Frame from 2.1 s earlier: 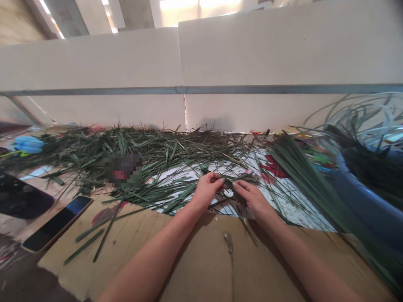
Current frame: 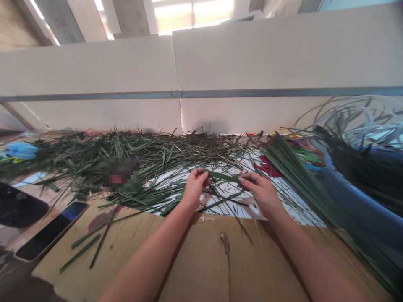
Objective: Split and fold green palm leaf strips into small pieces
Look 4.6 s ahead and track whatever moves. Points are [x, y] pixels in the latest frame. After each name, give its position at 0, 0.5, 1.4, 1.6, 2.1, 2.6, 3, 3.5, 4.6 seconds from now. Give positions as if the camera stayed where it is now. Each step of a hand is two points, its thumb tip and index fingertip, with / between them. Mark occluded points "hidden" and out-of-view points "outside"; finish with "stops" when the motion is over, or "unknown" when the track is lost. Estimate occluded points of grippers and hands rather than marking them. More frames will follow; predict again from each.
folded green palm leaf piece: [223, 176] [229, 180] [229, 179] [229, 179] [229, 179] [229, 179] [229, 178] [229, 179] [231, 181]
left hand: [210, 172]/[207, 172] [218, 182]/[220, 178] [220, 186]/[223, 181] [220, 186]/[223, 181] [221, 186]/[222, 181] [220, 186]/[222, 182] [220, 185]/[222, 181] [220, 185]/[221, 183] [225, 187]/[223, 184]

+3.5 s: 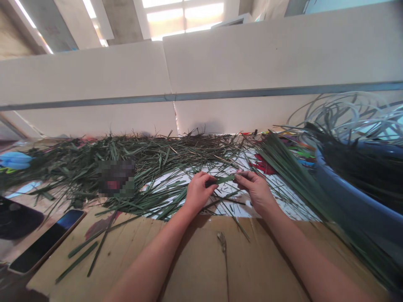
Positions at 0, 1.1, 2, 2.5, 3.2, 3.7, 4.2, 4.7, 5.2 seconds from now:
folded green palm leaf piece: [224, 180] [226, 181] [220, 183] [214, 179] [210, 186] [208, 185] [212, 182] [218, 183] [220, 184]
small pink-handled scissors: hidden hidden hidden [240, 177] [240, 177] [241, 178] [236, 177] [232, 181] [232, 182]
left hand: [216, 185]/[217, 183] [220, 187]/[219, 185] [215, 182]/[216, 177] [196, 174]/[196, 171] [209, 173]/[205, 174] [214, 175]/[212, 179] [218, 178]/[214, 182] [222, 182]/[219, 184] [224, 186]/[222, 187]
right hand: [235, 175]/[236, 175] [232, 178]/[236, 179] [224, 189]/[224, 186] [225, 187]/[227, 181] [236, 179]/[234, 179] [244, 179]/[243, 182] [232, 179]/[230, 177] [229, 180]/[228, 187] [225, 183]/[227, 190]

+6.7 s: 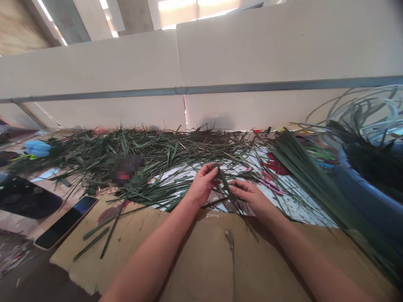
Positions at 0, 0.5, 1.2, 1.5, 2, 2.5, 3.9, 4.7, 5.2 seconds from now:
folded green palm leaf piece: [225, 184] [229, 182] [232, 178] [232, 177] [227, 185] [236, 175] [243, 171] [240, 173] [244, 169]
thin palm stalk with split leaf strips: [231, 200] [231, 200] [231, 200] [231, 200] [235, 195] [243, 195] [241, 181] [235, 174] [232, 172]
left hand: [220, 169]/[219, 166] [227, 175]/[226, 172] [220, 171]/[216, 172] [202, 168]/[198, 166] [209, 167]/[204, 169] [213, 165]/[208, 164] [219, 171]/[215, 171] [218, 169]/[216, 168] [216, 167]/[213, 167]
right hand: [228, 187]/[225, 190] [231, 186]/[232, 187] [234, 185]/[231, 176] [235, 184]/[232, 176] [229, 190]/[223, 183] [238, 180]/[236, 168] [246, 176]/[245, 167] [245, 179]/[241, 170] [251, 176]/[248, 166]

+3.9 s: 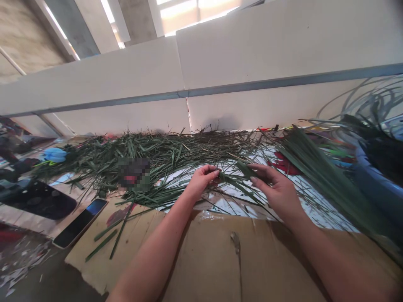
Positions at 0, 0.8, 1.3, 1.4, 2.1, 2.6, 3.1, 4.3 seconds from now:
folded green palm leaf piece: [248, 172] [244, 175] [249, 170] [253, 168] [236, 177] [237, 177] [235, 178] [238, 179]
thin palm stalk with split leaf strips: [238, 185] [232, 178] [228, 175] [228, 175] [236, 180] [238, 180] hidden hidden
left hand: [222, 173]/[219, 172] [222, 170]/[220, 170] [220, 169]/[217, 168] [219, 168]/[216, 168] [226, 171]/[221, 171] [228, 173]/[223, 172] [230, 176]/[226, 174] [235, 178]/[231, 175]
right hand: [251, 177]/[250, 167] [250, 181]/[246, 172] [256, 177]/[253, 167] [260, 175]/[258, 165] [247, 184]/[238, 177] [248, 184]/[239, 177] stops

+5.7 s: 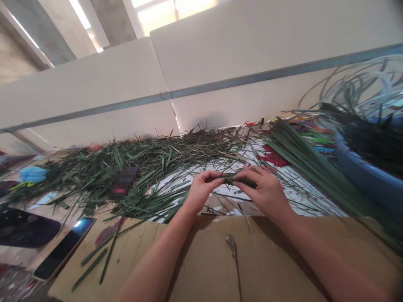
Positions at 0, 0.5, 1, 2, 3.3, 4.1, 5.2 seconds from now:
folded green palm leaf piece: [230, 179] [231, 179] [229, 179] [230, 182] [219, 173] [213, 180] [215, 168]
thin palm stalk with split leaf strips: hidden hidden hidden hidden [242, 183] [228, 192] [232, 187]
left hand: [227, 180]/[225, 176] [230, 183]/[227, 178] [225, 178]/[221, 177] [228, 180]/[223, 180] [202, 168]/[198, 167] [202, 167]/[196, 166] [217, 172]/[221, 172]
right hand: [236, 180]/[234, 180] [236, 180]/[232, 180] [237, 179]/[236, 178] [236, 180]/[238, 185] [248, 168]/[244, 168] [226, 194]/[230, 197] [226, 184]/[226, 185]

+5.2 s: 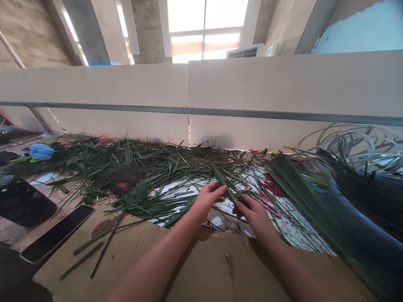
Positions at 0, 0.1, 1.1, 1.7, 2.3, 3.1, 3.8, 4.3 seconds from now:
folded green palm leaf piece: [225, 183] [223, 183] [215, 178] [213, 181] [213, 178] stops
thin palm stalk with split leaf strips: [238, 204] [237, 203] [231, 199] [229, 198] [231, 196] [234, 193] [234, 193] [232, 195]
left hand: [228, 187]/[229, 188] [228, 187]/[228, 188] [221, 187]/[219, 185] [225, 193]/[222, 188] [224, 190]/[221, 187] [223, 189]/[218, 188] [224, 189]/[221, 189] [220, 185]/[219, 184]

